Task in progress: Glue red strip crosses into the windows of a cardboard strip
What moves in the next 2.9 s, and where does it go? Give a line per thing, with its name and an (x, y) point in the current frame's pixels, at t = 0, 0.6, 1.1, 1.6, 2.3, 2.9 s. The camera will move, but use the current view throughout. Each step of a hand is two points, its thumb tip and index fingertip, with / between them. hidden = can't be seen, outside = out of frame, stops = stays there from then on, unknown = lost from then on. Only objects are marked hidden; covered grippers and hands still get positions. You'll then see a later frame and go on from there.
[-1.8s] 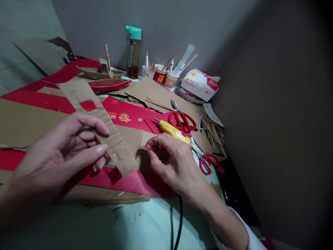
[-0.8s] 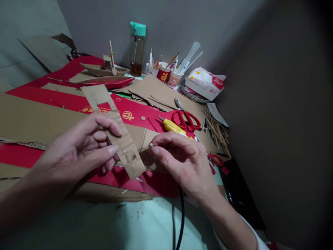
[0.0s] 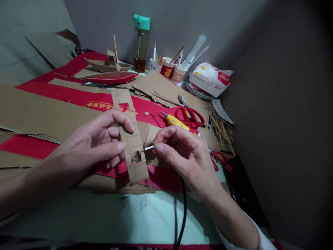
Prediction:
cardboard strip with two windows: (130, 133) (115, 117) (118, 118) (116, 116) (110, 113) (102, 108)
thin red strip with white back: (149, 147) (141, 150) (138, 151) (138, 151) (139, 147) (136, 145)
left hand: (129, 142)/(130, 132) (128, 144)/(127, 135) (130, 147)/(128, 138) (129, 146)/(128, 137) (125, 144)/(122, 135) (122, 141)/(115, 130)
right hand: (153, 144)/(158, 150) (155, 158)/(141, 159) (149, 162)/(136, 160) (152, 164)/(137, 161) (169, 160)/(146, 152) (161, 152)/(143, 145)

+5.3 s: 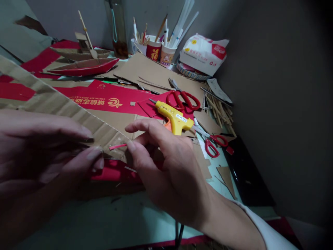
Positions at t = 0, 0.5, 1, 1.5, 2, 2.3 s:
cardboard strip with two windows: hidden hidden hidden (42, 96) (52, 101) (60, 101)
thin red strip with white back: (119, 147) (112, 137) (107, 128) (101, 120) (109, 127) (114, 130)
thin red strip with white back: (131, 169) (131, 169) (131, 169) (130, 167) (135, 144) (136, 134)
right hand: (131, 142)/(123, 135) (137, 138)/(128, 126) (138, 168)/(136, 177) (144, 161)/(136, 169) (148, 152)/(145, 156) (140, 146)/(148, 137)

